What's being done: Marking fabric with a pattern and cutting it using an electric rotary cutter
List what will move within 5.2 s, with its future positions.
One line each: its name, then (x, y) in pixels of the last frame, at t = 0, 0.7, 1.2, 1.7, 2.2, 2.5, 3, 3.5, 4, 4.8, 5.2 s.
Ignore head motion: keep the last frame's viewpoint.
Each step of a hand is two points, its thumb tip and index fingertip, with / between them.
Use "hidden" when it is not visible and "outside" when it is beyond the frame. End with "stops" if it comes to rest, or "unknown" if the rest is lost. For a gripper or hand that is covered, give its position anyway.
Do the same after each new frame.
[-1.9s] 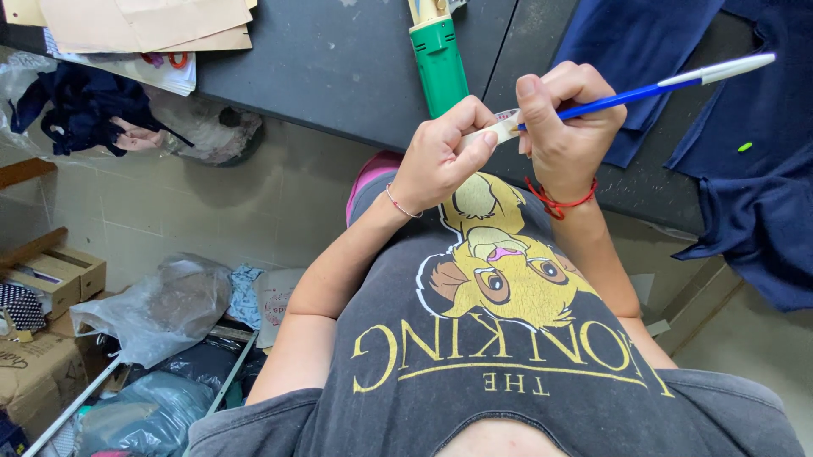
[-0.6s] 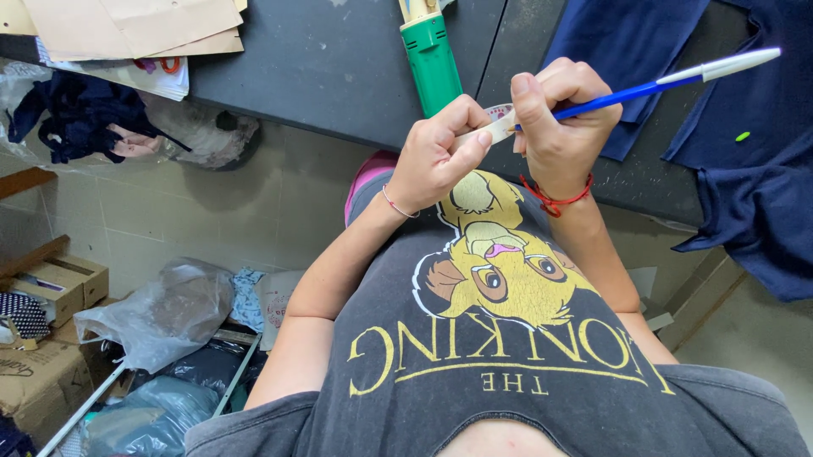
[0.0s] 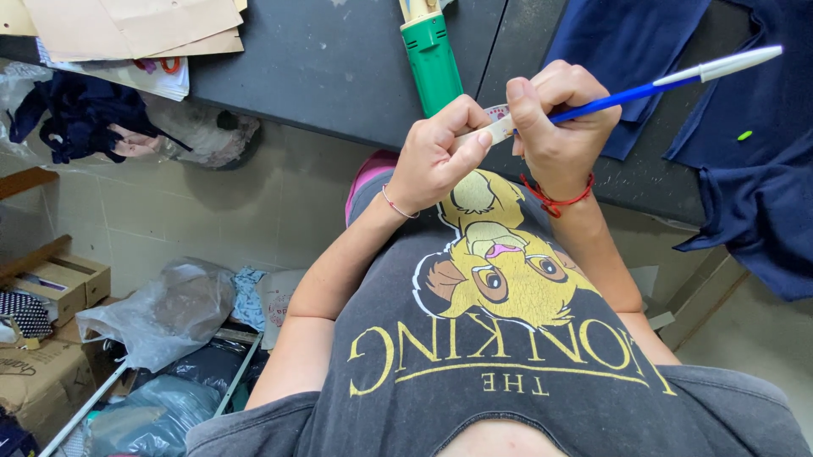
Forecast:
masking tape roll: (490, 124) (491, 124) (461, 85) (369, 49) (297, 20) outside stops
blue pen with white cap: (648, 89) (654, 94) (538, 158) (544, 157) (600, 56) (625, 29) (679, 52) (611, 67) (539, 31) outside outside
small masking tape label: hidden hidden hidden hidden hidden (598, 45) (619, 42) hidden hidden hidden hidden
folded navy fabric piece: (625, 53) (625, 53) (625, 53) (625, 53) (625, 53) (625, 53) (631, 36) outside outside outside hidden
large navy fabric sheet: (762, 133) (762, 133) (762, 133) (762, 133) (762, 133) (762, 133) (762, 133) (762, 133) (762, 133) (762, 133) outside
left hand: (487, 134)/(483, 142) (486, 134)/(481, 142) (483, 101)/(476, 94) (479, 85)/(480, 88) (322, 39)/outside (486, 48)/(508, 24) (589, 52)/(571, 51) outside outside (521, 25)/outside (624, 75)/(642, 39)
right hand: (515, 74)/(531, 122) (538, 68)/(549, 107) (498, 85)/(501, 93) (507, 88)/(507, 101) (598, 44)/(610, 39) (609, 38)/(658, 15) (652, 23)/(666, 33) (588, 49)/(602, 44) (536, 70)/(549, 66) (728, 99)/(734, 91) (718, 133)/(733, 130)

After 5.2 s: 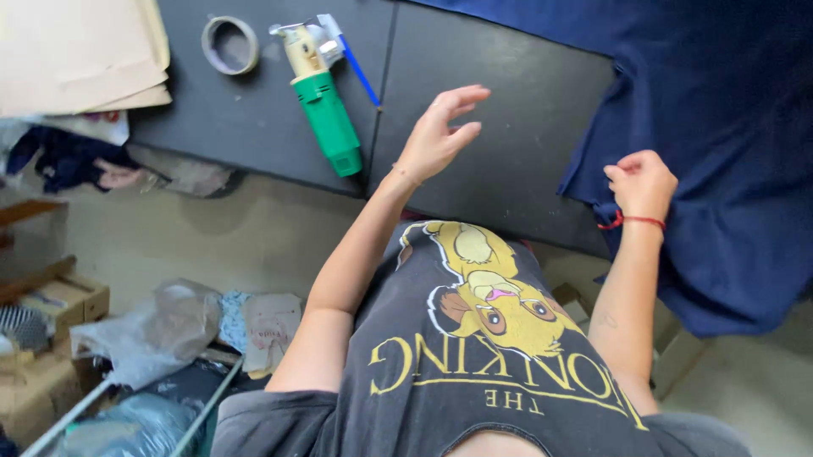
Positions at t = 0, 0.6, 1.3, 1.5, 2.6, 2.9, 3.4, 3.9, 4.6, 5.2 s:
large navy fabric sheet: (711, 121) outside outside (632, 35) (697, 156) stops
brown paper trouser pattern: hidden hidden hidden hidden (151, 95) (138, 94) (151, 101) (528, 97) (505, 100) (500, 100)
brown paper bodice pattern: hidden hidden hidden hidden hidden hidden (68, 116) (596, 83) (629, 87) (517, 46)
left hand: (473, 122)/(482, 92) outside outside (430, 101)/(428, 94) (149, 93)/(145, 104) (130, 90)/(133, 99) (195, 177)/(172, 181) (446, 135)/(445, 122) (428, 147)/(419, 141) (429, 145)/(420, 144)
right hand: (610, 170)/(621, 167) (625, 98)/(619, 104) (700, 134)/(702, 108) (768, 182)/(772, 152) (506, 144)/(519, 149) (510, 137)/(523, 142) (474, 123)/(482, 102) (574, 114)/(581, 142) (683, 128)/(682, 136) (619, 46)/(617, 44)

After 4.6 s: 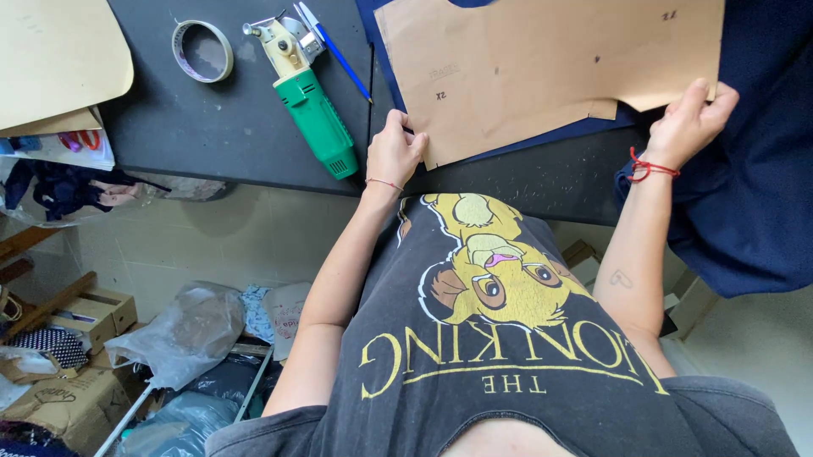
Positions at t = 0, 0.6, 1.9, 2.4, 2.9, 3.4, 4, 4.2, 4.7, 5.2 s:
brown paper bodice pattern: (635, 51) (503, 8) outside stops
left hand: (418, 138)/(407, 132) (419, 136)/(409, 135) (415, 136)/(394, 110) (415, 154)/(403, 157) (413, 134)/(412, 136) (413, 134)/(411, 140) (415, 127)/(411, 124) (474, 105)/(487, 94) (587, 60)/(611, 24) (603, 67)/(629, 6)
right hand: (698, 81)/(696, 89) outside (622, 79)/(624, 85) (617, 73)/(626, 76) (618, 75)/(625, 74) (618, 80)/(623, 81) (624, 87)/(633, 84) (641, 80)/(639, 60) outside outside

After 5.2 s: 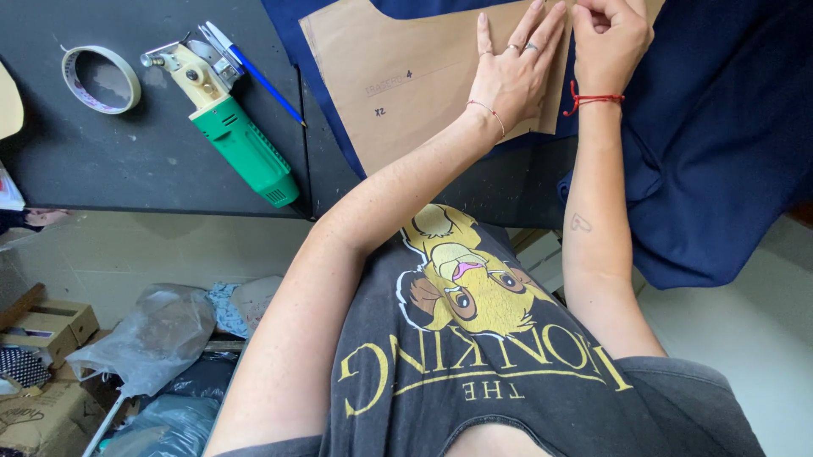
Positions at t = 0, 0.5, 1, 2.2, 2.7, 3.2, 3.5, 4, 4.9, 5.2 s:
small green tailor's chalk: hidden hidden hidden outside hidden hidden hidden hidden hidden (377, 191)
left hand: (545, 80)/(568, 19) (496, 81)/(526, 35) (406, 121)/(355, 37) (407, 124)/(362, 45) (398, 102)/(350, 46) (370, 103)/(365, 64) (432, 161)/(432, 146) (436, 158)/(432, 134) (374, 158)/(379, 138) (357, 166)/(374, 146)
right hand: (583, 8)/(579, 4) (566, 123)/(568, 119) outside/(370, 7) outside (331, 10)/(354, 17) (331, 13)/(362, 25) (344, 151)/(330, 162) (346, 152)/(332, 146) (387, 112)/(380, 109) (382, 188)/(385, 189)

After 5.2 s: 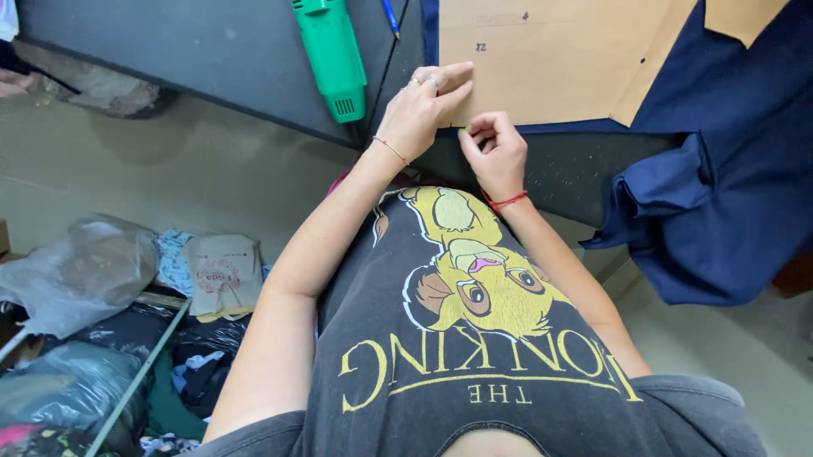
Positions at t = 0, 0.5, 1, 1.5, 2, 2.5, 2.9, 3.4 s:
small green tailor's chalk: (462, 131) (544, 126) (617, 118) (637, 112) (657, 106) (678, 99) stops
brown paper trouser pattern: (553, 53) (553, 53) (553, 53) (553, 53) (560, 53) (305, 31) (232, 10) outside
left hand: (435, 105)/(466, 86) (417, 112)/(478, 89) (419, 108)/(486, 91) (424, 107)/(487, 89) (479, 79)/(456, 43) (265, 58)/(246, 39) (96, 29)/(121, 45) outside
right hand: (465, 131)/(471, 131) (541, 126)/(558, 125) (619, 121)/(641, 126) (642, 133)/(659, 133) (651, 96)/(668, 93) (509, 97)/(509, 87) (371, 76)/(383, 44) (304, 64)/(337, 10)

